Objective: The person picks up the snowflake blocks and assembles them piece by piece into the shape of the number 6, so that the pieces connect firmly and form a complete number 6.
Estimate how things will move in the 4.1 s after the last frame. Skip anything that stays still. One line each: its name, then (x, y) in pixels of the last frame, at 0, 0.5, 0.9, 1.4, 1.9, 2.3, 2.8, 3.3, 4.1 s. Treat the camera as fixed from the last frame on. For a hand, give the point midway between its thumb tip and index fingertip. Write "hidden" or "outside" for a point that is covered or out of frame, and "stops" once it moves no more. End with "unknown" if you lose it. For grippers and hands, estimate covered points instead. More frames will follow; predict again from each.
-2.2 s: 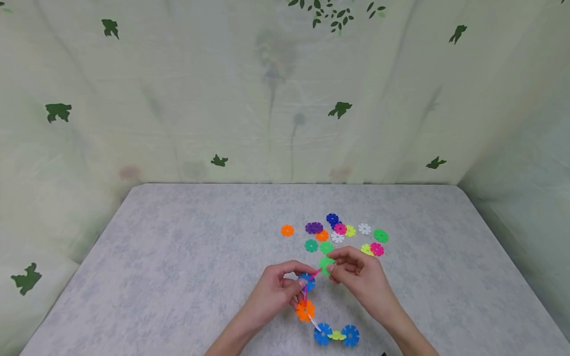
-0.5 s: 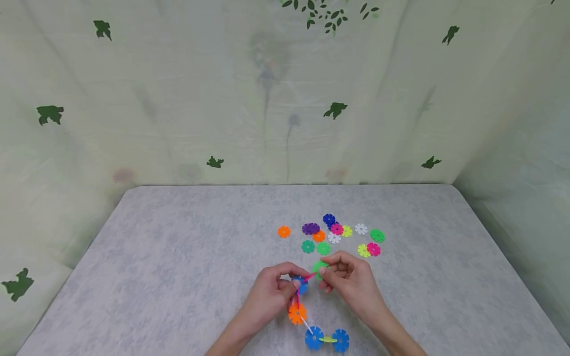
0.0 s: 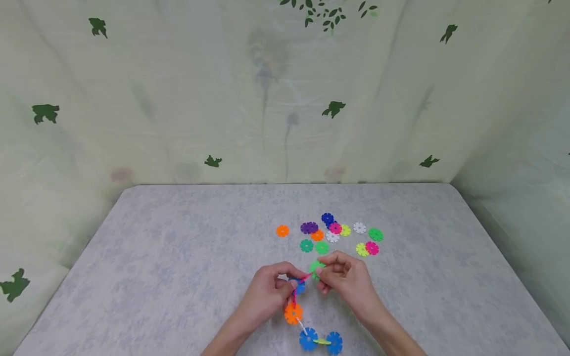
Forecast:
multicolored snowflake block chain: (294, 313) (295, 316) (304, 318) (302, 315) (297, 313) (300, 319) (310, 318) (309, 321) (307, 326)
green snowflake block: (317, 269) (314, 269) (312, 269) (305, 270) (300, 267) (299, 270) (300, 272) stops
pink snowflake block: (371, 248) (371, 248) (371, 248) (371, 248) (371, 248) (371, 248) (375, 250) (365, 251) (322, 265)
left hand: (294, 282) (293, 280) (297, 274) (292, 271) (288, 266) (290, 266) stops
right hand: (307, 265) (306, 264) (306, 263) (305, 266) (343, 247) (363, 244) (362, 251) (354, 250) (314, 261)

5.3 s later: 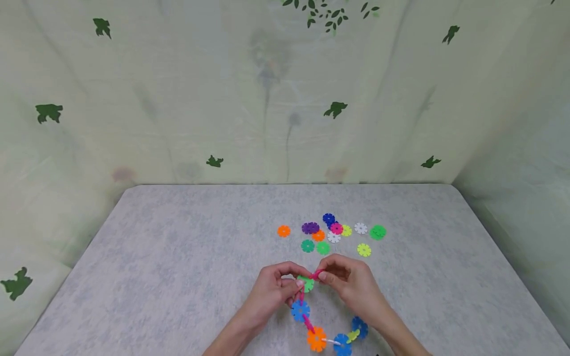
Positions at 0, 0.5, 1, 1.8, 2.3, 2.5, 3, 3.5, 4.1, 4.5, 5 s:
multicolored snowflake block chain: (317, 339) (318, 338) (318, 330) (320, 331) (319, 329) (318, 330) (320, 335) (322, 336) (334, 337) (329, 331) (331, 331)
green snowflake block: (306, 284) (306, 282) (301, 277) (301, 279) (300, 278) (300, 278) (303, 282) (306, 283) (302, 302) (297, 297) (295, 300)
pink snowflake block: (315, 275) (314, 274) (309, 269) (310, 269) (309, 267) (309, 267) (313, 272) (314, 276) (307, 290) (302, 287) (300, 289)
yellow snowflake block: (363, 249) (363, 249) (365, 251) (366, 254) (356, 248) (340, 255) (327, 265) (324, 269) (311, 275) (307, 276) (305, 277)
right hand: (308, 274) (310, 269) (348, 248) (358, 252) (343, 250) (331, 252) (320, 259) (316, 265) (303, 273) (327, 263) (367, 236)

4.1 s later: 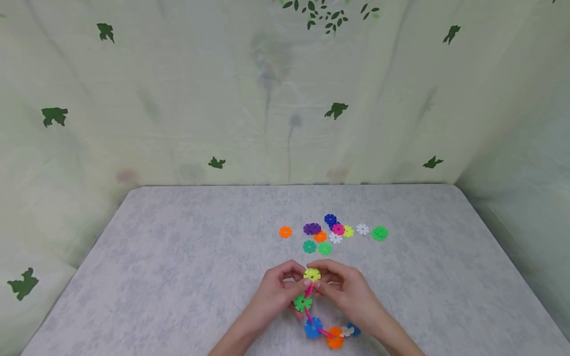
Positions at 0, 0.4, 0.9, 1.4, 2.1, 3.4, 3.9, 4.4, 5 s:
multicolored snowflake block chain: (335, 338) (330, 332) (332, 332) (330, 335) (329, 334) (333, 341) (337, 343) (339, 346) (338, 351)
green snowflake block: (379, 234) (379, 234) (379, 234) (379, 234) (378, 236) (319, 274) (320, 273) (320, 275) (319, 280)
left hand: (303, 279) (296, 277) (297, 274) (297, 275) (293, 273) (297, 275) (298, 273) (298, 274) (301, 279)
right hand: (304, 274) (329, 264) (369, 236) (371, 233) (369, 236) (311, 273) (314, 271) (312, 273) (310, 279)

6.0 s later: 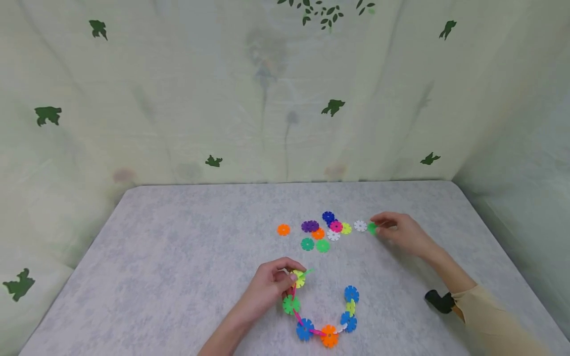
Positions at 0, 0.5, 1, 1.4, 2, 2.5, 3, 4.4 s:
multicolored snowflake block chain: (330, 336) (329, 336) (330, 336) (330, 337) (330, 337) (333, 339) (339, 340) (342, 330)
green snowflake block: (291, 305) (291, 305) (291, 306) (292, 306) (292, 305) (293, 310) (297, 316) (296, 325)
pink snowflake block: (294, 292) (293, 292) (294, 293) (295, 293) (295, 293) (296, 296) (298, 303) (293, 311)
yellow snowflake block: (298, 279) (298, 279) (298, 280) (299, 280) (300, 280) (300, 283) (301, 289) (290, 297)
green snowflake block: (308, 272) (308, 272) (308, 273) (309, 273) (309, 273) (309, 276) (308, 280) (296, 287)
green snowflake block: (373, 228) (375, 232) (367, 239) (349, 251) (322, 264) (318, 269) (315, 271) (302, 275)
right hand: (366, 226) (366, 232) (358, 238) (339, 247) (314, 261) (312, 266) (307, 267) (351, 224)

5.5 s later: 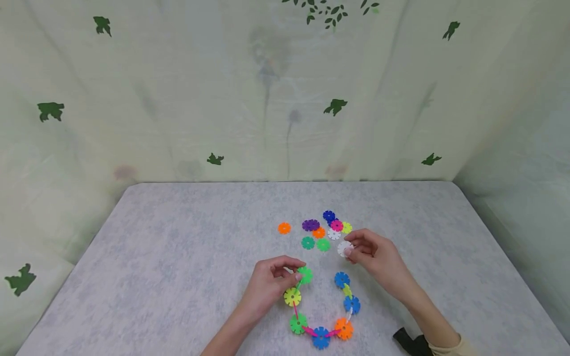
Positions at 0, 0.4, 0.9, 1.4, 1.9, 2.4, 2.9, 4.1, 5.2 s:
white snowflake block: (345, 249) (327, 260) (317, 266) (311, 273) (311, 273) stops
yellow snowflake block: (346, 227) (346, 227) (346, 227) (346, 227) (346, 227) (346, 227) (349, 228) (338, 255) (322, 261)
right hand: (337, 247) (320, 257) (309, 268) (305, 271) (328, 248) (339, 227) (342, 225) (329, 248) (316, 260)

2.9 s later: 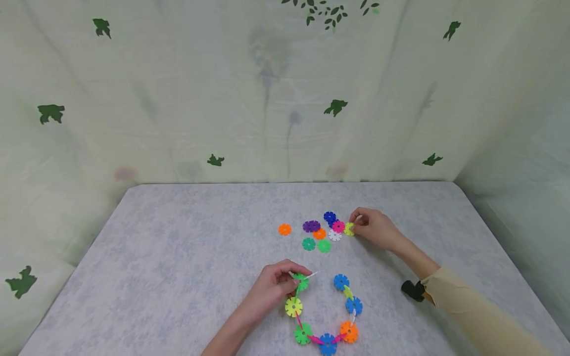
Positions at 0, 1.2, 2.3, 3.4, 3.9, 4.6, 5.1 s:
multicolored snowflake block chain: (349, 332) (348, 330) (349, 326) (349, 318) stops
green snowflake block: (304, 334) (303, 331) (305, 329) (311, 346) (314, 348) stops
pink snowflake block: (298, 320) (298, 318) (299, 317) (301, 336) stops
yellow snowflake block: (294, 307) (293, 304) (294, 303) (292, 325) (294, 327) stops
green snowflake block: (297, 295) (297, 292) (298, 291) (292, 312) stops
green snowflake block: (302, 283) (301, 280) (302, 279) (293, 300) stops
white snowflake block: (312, 274) (310, 273) (311, 271) (300, 288) stops
yellow snowflake block: (349, 229) (338, 258) (323, 264) (307, 277) stops
dark blue snowflake block: (330, 217) (330, 217) (330, 217) (330, 217) (330, 217) (335, 215) (335, 247)
right hand: (343, 226) (330, 250) (316, 262) (313, 262) (324, 214) (325, 214) (325, 246)

